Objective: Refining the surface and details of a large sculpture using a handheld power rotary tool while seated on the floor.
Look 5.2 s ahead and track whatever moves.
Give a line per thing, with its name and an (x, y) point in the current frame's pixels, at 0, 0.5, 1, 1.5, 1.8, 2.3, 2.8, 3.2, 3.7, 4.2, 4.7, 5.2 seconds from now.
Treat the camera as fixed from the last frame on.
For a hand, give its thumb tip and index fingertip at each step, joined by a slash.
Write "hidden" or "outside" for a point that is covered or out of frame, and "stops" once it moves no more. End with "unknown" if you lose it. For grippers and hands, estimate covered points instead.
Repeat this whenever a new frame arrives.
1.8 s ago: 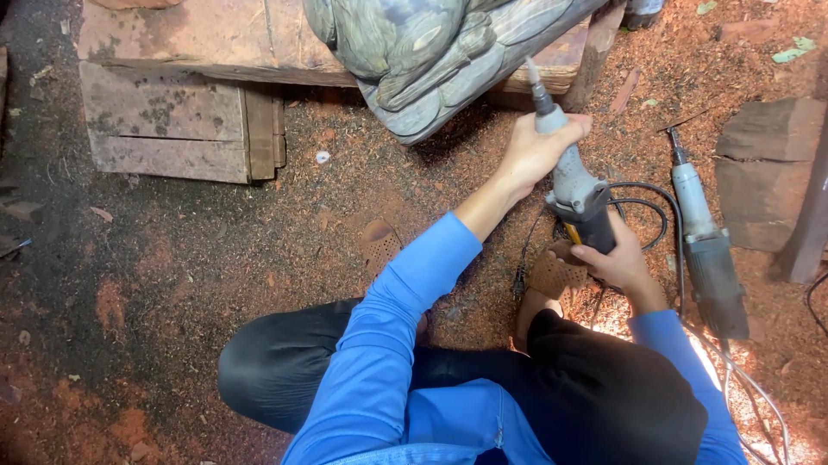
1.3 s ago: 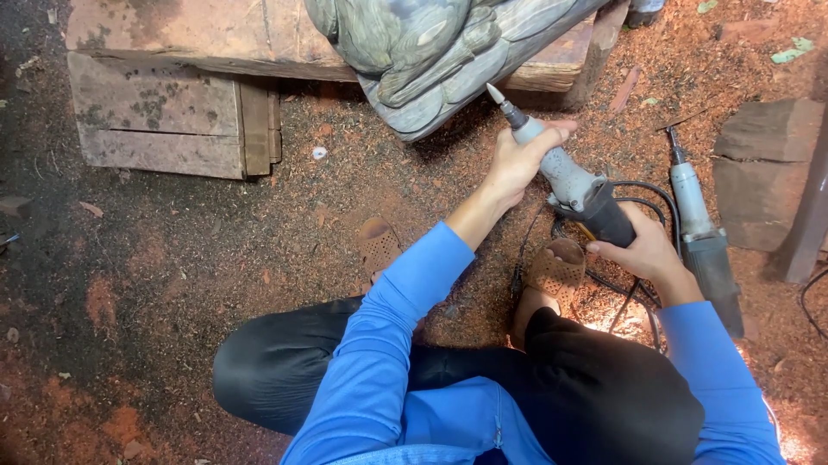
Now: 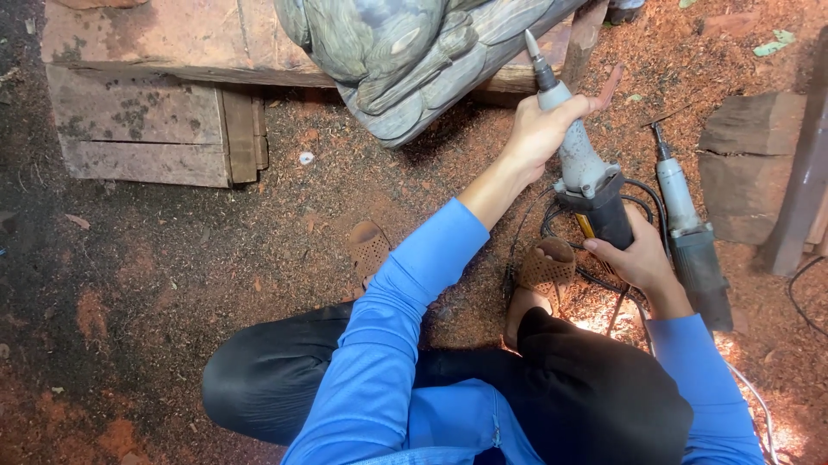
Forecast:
gray and black rotary grinder with yellow label: (583, 172) (576, 191) (584, 173) (611, 161) (589, 182) (587, 176) (608, 159) (591, 175) (601, 165) (599, 175) (604, 158) (622, 164)
left hand: (598, 107)/(592, 107) (588, 108)/(594, 109) (581, 76)/(593, 75) (619, 59)/(626, 58) (594, 97)/(603, 94) (593, 90)/(601, 89) (622, 70)/(631, 72) (600, 91)/(609, 89) (613, 82)/(622, 82) (600, 90)/(606, 88) (608, 68)/(614, 66) (641, 70)/(641, 69)
right hand: (585, 234)/(600, 215) (585, 277)/(604, 246) (610, 280)/(621, 224) (630, 272)/(647, 228) (606, 281)/(626, 229) (603, 275)/(621, 227) (617, 258)/(632, 218) (608, 272)/(630, 219) (610, 264)/(630, 220) (617, 271)/(638, 213) (620, 260)/(640, 209) (631, 267)/(658, 214)

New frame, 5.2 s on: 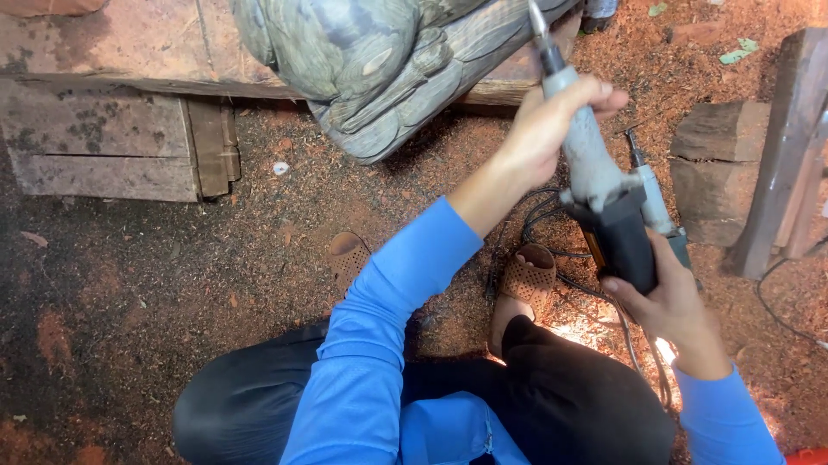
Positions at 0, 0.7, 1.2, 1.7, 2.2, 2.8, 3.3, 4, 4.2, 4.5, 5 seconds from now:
gray and black rotary grinder with yellow label: (596, 181) (515, 229) (521, 230) (521, 226) (524, 225) (490, 233) (518, 219) (519, 215) (520, 223) (495, 226) (519, 227)
left hand: (613, 91)/(613, 89) (493, 167)/(488, 172) (502, 164)/(498, 169) (492, 156)/(496, 161) (498, 154)/(507, 154) (444, 172)/(442, 174) (479, 148)/(483, 147) (481, 149)/(487, 148) (484, 157)/(489, 159) (449, 161)/(447, 160) (476, 152)/(473, 161)
right hand: (608, 281)/(632, 227) (550, 304)/(561, 243) (550, 306)/(562, 247) (559, 307)/(570, 246) (555, 305)/(578, 239) (544, 315)/(557, 251) (557, 300)/(577, 240) (560, 294)/(575, 233) (558, 295)/(577, 231) (540, 299)/(554, 235) (564, 313)/(587, 244)

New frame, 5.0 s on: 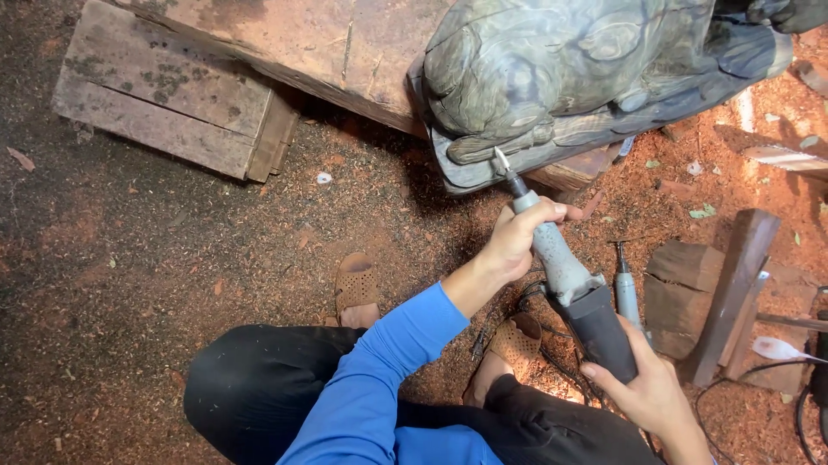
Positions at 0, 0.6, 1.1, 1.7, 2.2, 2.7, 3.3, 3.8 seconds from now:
gray and black rotary grinder with yellow label: (571, 280) (571, 278) (589, 273) (541, 271) (560, 275) (546, 281) (574, 273) (523, 299)
left hand: (564, 210)/(559, 216) (553, 208)/(556, 211) (595, 206)/(598, 210) (546, 209)/(540, 209) (602, 230)/(592, 229) (560, 224)/(556, 231) (603, 213)/(599, 221) (521, 246)/(519, 240)
right hand: (586, 365)/(609, 313) (599, 367)/(620, 311) (597, 361)/(626, 310) (546, 338)/(569, 288) (546, 335)/(562, 302) (553, 349)/(567, 319) (567, 337)/(583, 314) (578, 377)/(554, 327)

